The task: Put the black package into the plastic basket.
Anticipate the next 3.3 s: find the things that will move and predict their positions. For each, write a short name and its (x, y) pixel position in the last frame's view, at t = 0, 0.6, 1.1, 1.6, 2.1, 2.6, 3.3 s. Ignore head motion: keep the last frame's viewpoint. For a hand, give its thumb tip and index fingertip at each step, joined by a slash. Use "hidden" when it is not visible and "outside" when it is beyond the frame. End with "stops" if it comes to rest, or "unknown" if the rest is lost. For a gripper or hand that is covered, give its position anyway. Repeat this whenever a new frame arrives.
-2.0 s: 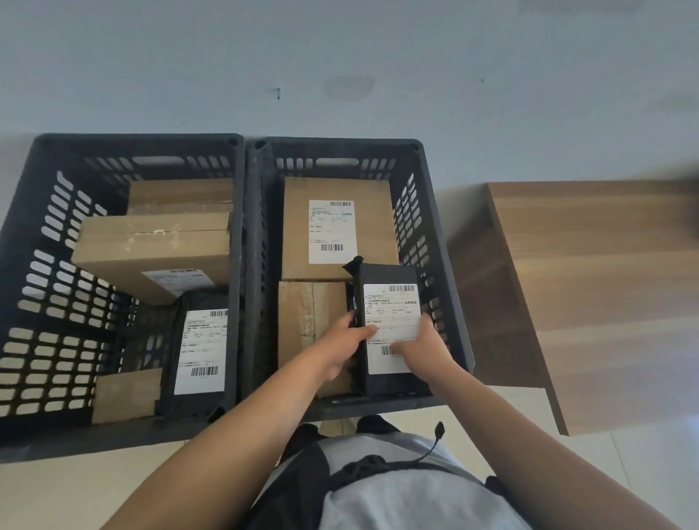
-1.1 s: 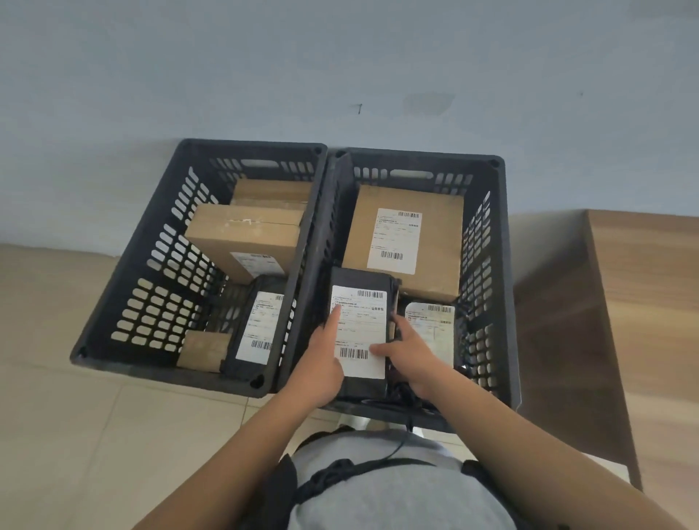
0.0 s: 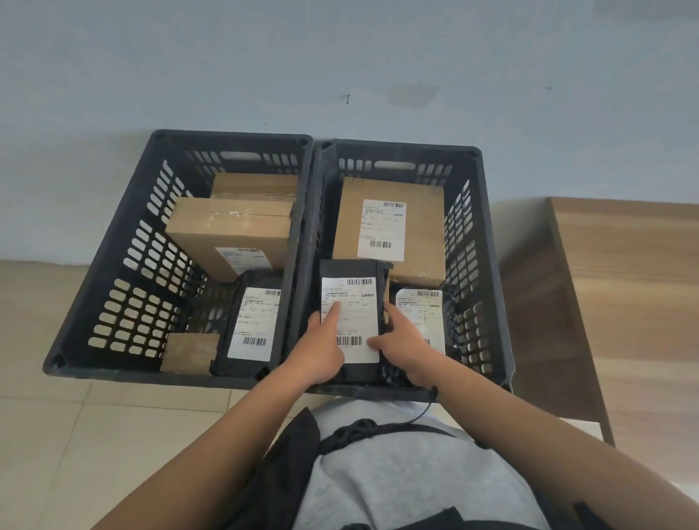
left hand: (334, 348)/(335, 297) (333, 353)/(334, 295) (434, 359)/(454, 345) (659, 471)/(692, 477) outside outside outside
right hand: (370, 342)/(378, 303) (364, 343)/(373, 311) (490, 376)/(488, 362) outside outside outside outside

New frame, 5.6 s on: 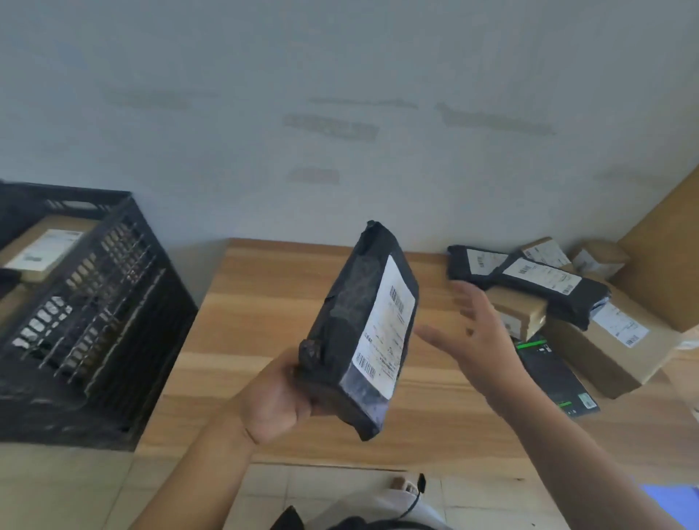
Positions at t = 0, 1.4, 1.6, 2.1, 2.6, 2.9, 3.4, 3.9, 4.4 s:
flat black package with white label: (363, 328) (343, 353) (348, 358) (345, 387) (285, 443) (203, 483) outside outside outside
left hand: (333, 368)/(360, 355) (321, 384)/(294, 334) (326, 390)/(298, 342) (330, 424)/(293, 389) (292, 494)/(224, 469) outside/(135, 515) outside outside outside
right hand: (412, 324)/(446, 277) (361, 352)/(353, 337) (369, 350)/(358, 340) (377, 375)/(353, 364) (313, 416)/(288, 401) (249, 454)/(218, 402) outside/(31, 486) outside outside

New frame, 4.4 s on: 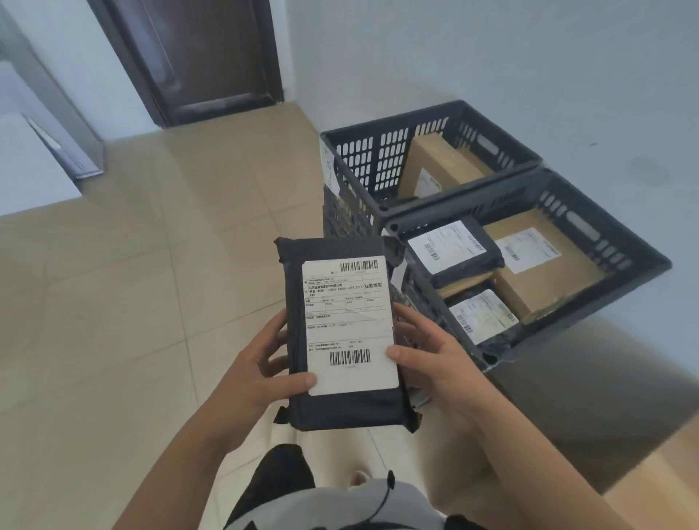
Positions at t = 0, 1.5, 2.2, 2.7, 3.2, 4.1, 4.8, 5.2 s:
flat black package with white label: (345, 331) (528, 222) (518, 213) (518, 209) (516, 212) (516, 212) hidden hidden
left hand: (323, 379)/(304, 305) (418, 237)/(450, 218) (420, 245)/(449, 224) (419, 243)/(448, 224) (406, 195)/(420, 177) (404, 315)/(423, 316) outside outside
right hand: (387, 352)/(388, 306) (529, 234)/(547, 232) (515, 219)/(544, 216) (479, 222)/(504, 209) (433, 225)/(453, 224) (423, 348)/(437, 343) outside unknown

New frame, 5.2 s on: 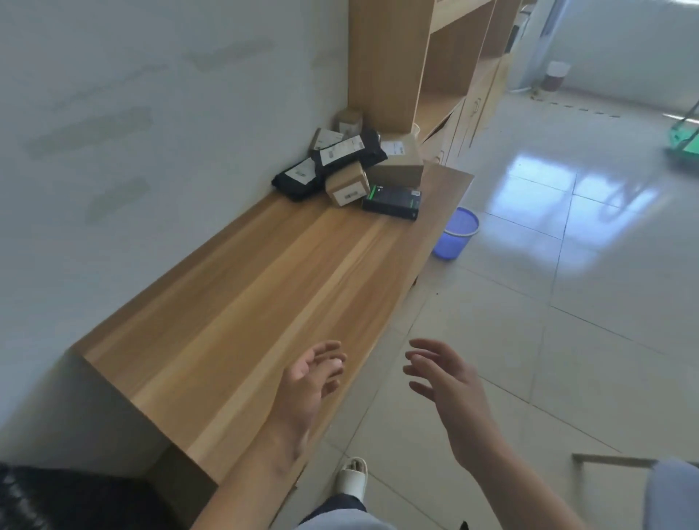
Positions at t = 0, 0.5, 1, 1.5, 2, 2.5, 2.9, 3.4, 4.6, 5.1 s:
thick glossy black package: (348, 153) (348, 153) (348, 153) (348, 153) (355, 148) (388, 130) (418, 151) (439, 149) (483, 125) (486, 124)
left hand: (336, 363)/(342, 350) (393, 262)/(397, 256) (411, 181)/(403, 183) (377, 142)/(378, 169) (374, 137)/(377, 146) (414, 136)/(392, 136) (434, 150)/(415, 140) (458, 133)/(438, 97) (523, 112)/(487, 108) (524, 117)/(488, 110)
right hand: (414, 359)/(407, 347) (464, 269)/(459, 262) (493, 191)/(487, 188) (482, 152)/(478, 150) (473, 135)/(467, 135) (449, 99)/(443, 92) (440, 133)/(421, 125) (461, 139)/(444, 132) (511, 109)/(490, 115) (517, 108)/(496, 110)

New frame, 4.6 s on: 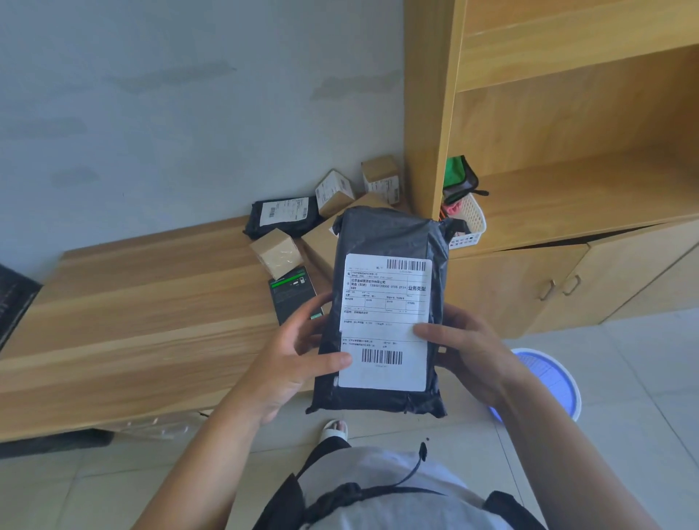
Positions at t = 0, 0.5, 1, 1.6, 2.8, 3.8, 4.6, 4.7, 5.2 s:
thick glossy black package: (383, 313) (391, 316) (386, 306) (359, 319) outside outside outside outside outside
left hand: (353, 365)/(342, 296) (356, 373)/(345, 299) (352, 378)/(338, 301) (325, 410)/(311, 328) outside outside outside outside outside
right hand: (416, 331)/(401, 306) (436, 340)/(418, 307) (432, 355)/(422, 303) (407, 370)/(390, 311) outside outside outside outside outside

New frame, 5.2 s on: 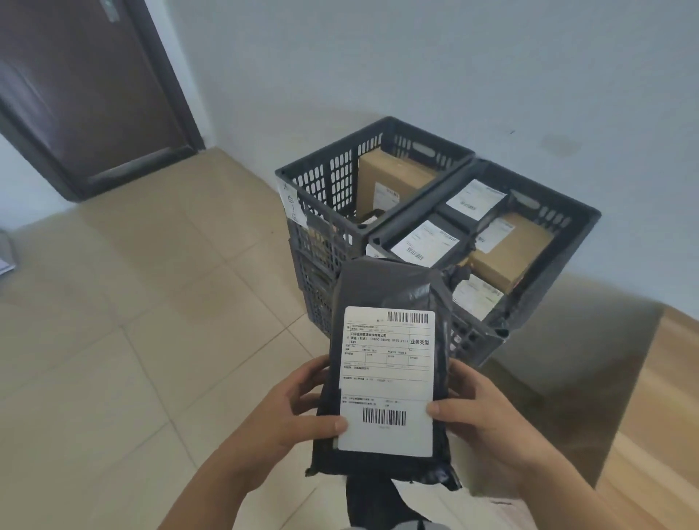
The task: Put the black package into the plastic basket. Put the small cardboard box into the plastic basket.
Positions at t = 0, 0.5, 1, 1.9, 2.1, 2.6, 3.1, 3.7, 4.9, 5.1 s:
thick glossy black package: (388, 369) (338, 229) (327, 162) (374, 235) (374, 237) (371, 239) (371, 239) hidden hidden hidden
left hand: (355, 428)/(344, 358) (324, 224)/(319, 219) (319, 146)/(319, 155) (360, 221)/(366, 227) (360, 222)/(365, 228) (362, 201)/(362, 207) (399, 172)/(404, 176) (563, 394)/(576, 406) outside unknown
right hand: (428, 425)/(414, 373) (365, 238)/(367, 228) (401, 187)/(420, 192) (393, 195)/(424, 199) (393, 195)/(423, 200) (394, 196)/(421, 204) (418, 198)/(434, 203) outside/(674, 522) unknown

